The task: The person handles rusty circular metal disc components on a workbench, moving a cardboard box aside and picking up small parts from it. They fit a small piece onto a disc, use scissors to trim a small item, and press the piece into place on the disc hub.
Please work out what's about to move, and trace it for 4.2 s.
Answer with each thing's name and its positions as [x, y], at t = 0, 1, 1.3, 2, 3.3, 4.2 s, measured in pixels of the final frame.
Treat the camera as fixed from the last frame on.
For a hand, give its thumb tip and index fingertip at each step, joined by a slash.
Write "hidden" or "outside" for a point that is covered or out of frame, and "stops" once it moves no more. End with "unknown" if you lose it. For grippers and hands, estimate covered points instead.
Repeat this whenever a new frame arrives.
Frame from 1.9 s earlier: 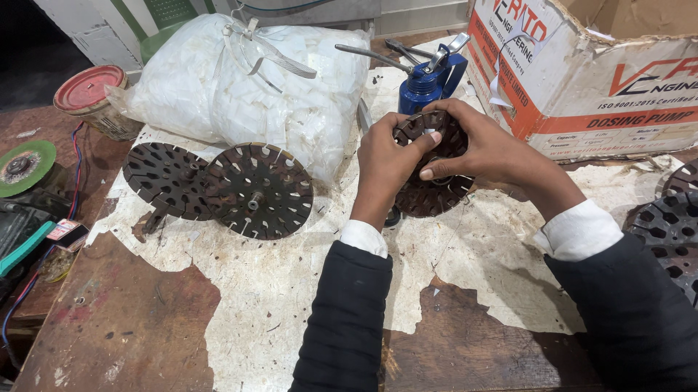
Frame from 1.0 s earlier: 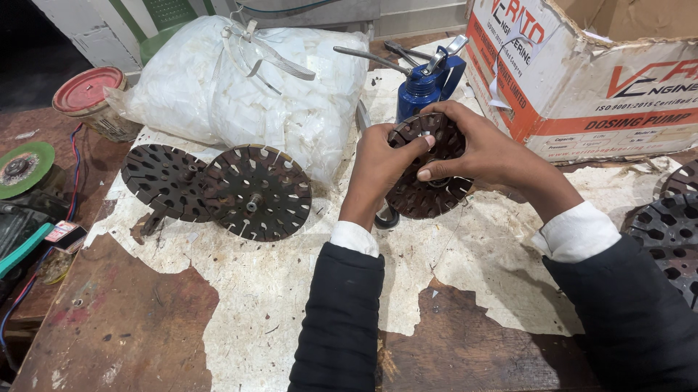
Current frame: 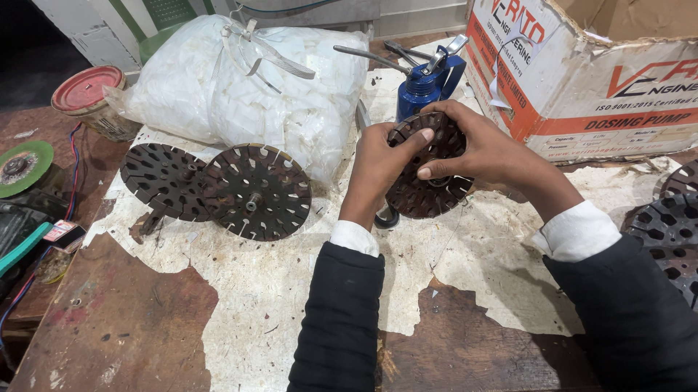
rusty slotted stator disc with bearing: [430, 167] [429, 166] [430, 166] [430, 166] [433, 164] [448, 157]
small white insulation paper piece: [424, 134] [426, 135] [425, 134] [425, 134] [429, 133] [463, 124]
left hand: [429, 135]/[423, 142] [415, 114]/[415, 144] [432, 141]/[422, 141] [430, 140]/[415, 139] [405, 107]/[424, 131] [397, 169]/[365, 156]
right hand: [421, 177]/[424, 113] [423, 177]/[425, 114] [422, 177]/[422, 111] [420, 177]/[423, 112] [435, 133]/[425, 117] [474, 106]/[465, 122]

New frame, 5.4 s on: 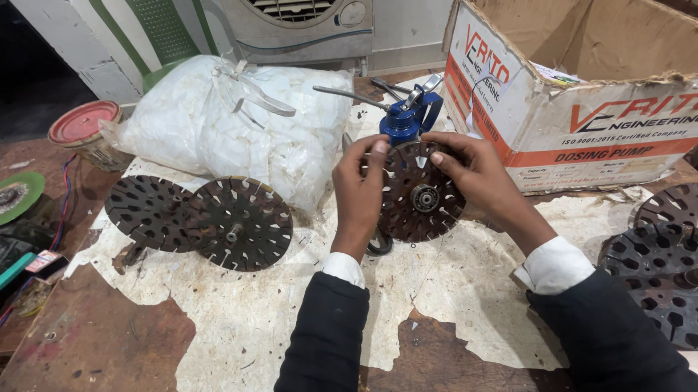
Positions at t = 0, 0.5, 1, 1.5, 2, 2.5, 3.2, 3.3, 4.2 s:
rusty slotted stator disc with bearing: [420, 192] [419, 192] [418, 192] [416, 193] [407, 200] stops
small white insulation paper piece: [421, 162] [418, 161] [420, 160] [423, 158] [407, 168] [409, 167] [406, 167] [408, 167] [419, 166]
left hand: [383, 143]/[385, 140] [387, 139]/[405, 143] [385, 138]/[405, 146] [383, 148]/[409, 161] [396, 168]/[402, 157] [397, 169]/[401, 159] [397, 168]/[403, 163] [397, 169]/[404, 163] [403, 165]/[412, 160]
right hand: [433, 155]/[421, 141] [428, 156]/[418, 138] [429, 154]/[429, 139] [421, 166]/[436, 170] [408, 174]/[417, 168] [406, 172]/[416, 168] [406, 168]/[415, 164] [407, 167]/[418, 165] [419, 164]/[430, 167]

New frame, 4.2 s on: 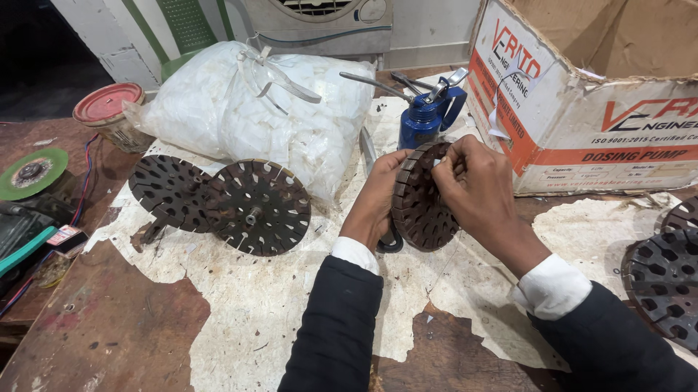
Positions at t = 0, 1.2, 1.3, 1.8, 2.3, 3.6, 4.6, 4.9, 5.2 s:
rusty slotted stator disc with bearing: [428, 198] [447, 193] [449, 193] [479, 178] stops
small white insulation paper piece: [438, 162] [469, 151] [480, 140] [441, 140] [351, 125] [359, 134] [353, 120] [338, 119] [341, 124]
large black-handled scissors: [378, 192] [378, 192] [378, 192] [378, 192] [376, 184] [393, 169] [380, 149] [378, 160] [379, 156]
left hand: [421, 161]/[430, 156] [438, 145]/[436, 144] [439, 144]/[437, 143] [432, 135]/[438, 137] [352, 123]/[348, 117] [358, 131]/[357, 133] [352, 119]/[355, 116] [336, 122]/[339, 114] [329, 122]/[333, 118]
right hand: [439, 160]/[450, 164] [472, 147]/[481, 153] [480, 137]/[484, 145] [442, 146]/[436, 148] [377, 237]/[384, 226] [402, 226]/[387, 173] [398, 212]/[414, 152] [401, 224]/[409, 164] [397, 218]/[405, 164]

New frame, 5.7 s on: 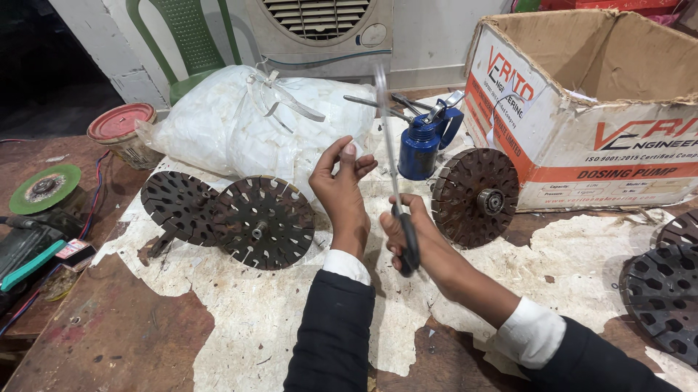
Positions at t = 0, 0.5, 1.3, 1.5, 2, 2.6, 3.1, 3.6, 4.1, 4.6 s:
large black-handled scissors: [396, 191] [381, 188] stops
left hand: [350, 144]/[352, 137] [340, 144]/[340, 145] [341, 143]/[343, 147] [344, 143]/[346, 147] [347, 143]/[353, 144] [346, 143]/[356, 150] [346, 142]/[356, 155] [343, 143]/[354, 161] stops
right hand: [383, 215]/[388, 202] [392, 215]/[375, 208] [402, 209]/[379, 212] [400, 210]/[379, 212] [390, 228]/[377, 214] [389, 228]/[375, 214] [388, 230]/[375, 215] [388, 229]/[375, 214] [391, 226]/[376, 215] [390, 236]/[374, 216]

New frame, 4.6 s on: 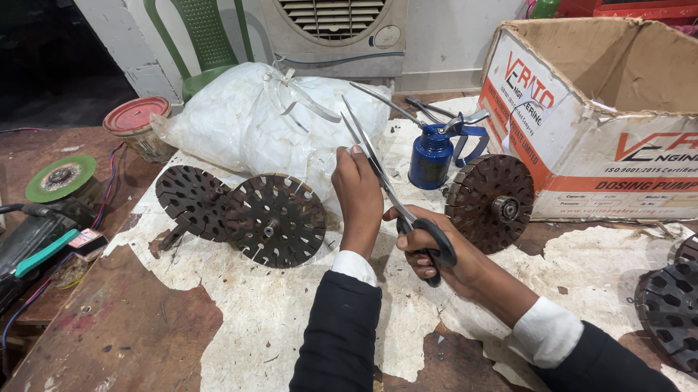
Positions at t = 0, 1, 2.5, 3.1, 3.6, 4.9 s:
small white insulation paper piece: [358, 149] [362, 151] [369, 154] [365, 142] [362, 144] [424, 163]
large black-handled scissors: [392, 195] [392, 195] [396, 198] [411, 184] [414, 177] [374, 188]
left hand: [356, 147]/[362, 165] [363, 147]/[366, 165] [370, 148]/[374, 166] [364, 139]/[375, 140] [366, 139]/[368, 141] [424, 156]/[418, 158]
right hand: [401, 240]/[384, 219] [395, 230]/[382, 220] [391, 232]/[383, 224] [414, 216]/[393, 201] [383, 238]/[411, 186] [395, 252]/[405, 219]

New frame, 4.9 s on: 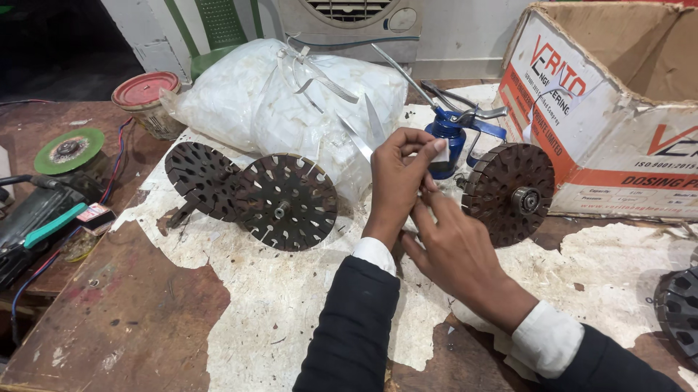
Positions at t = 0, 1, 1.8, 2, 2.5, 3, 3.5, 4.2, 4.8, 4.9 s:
small white insulation paper piece: [440, 150] [465, 159] [471, 158] [470, 161] [469, 163] [471, 171] [460, 166] [466, 170] [512, 168] [508, 171]
left hand: [441, 144]/[433, 145] [458, 158]/[462, 153] [460, 163]/[464, 138] [461, 164]/[468, 151] [460, 164]/[457, 163] [461, 170]/[460, 170] [455, 164]/[453, 164] [464, 168]/[465, 169] [491, 180]/[486, 149] [488, 182]/[488, 152]
right hand: [405, 241]/[417, 208] [470, 175]/[478, 156] [469, 179]/[482, 142] [473, 178]/[480, 148] [481, 169]/[481, 159] [484, 172]/[476, 168] [463, 182]/[464, 155] [474, 189]/[473, 175] [520, 171]/[523, 159] [519, 175]/[521, 163]

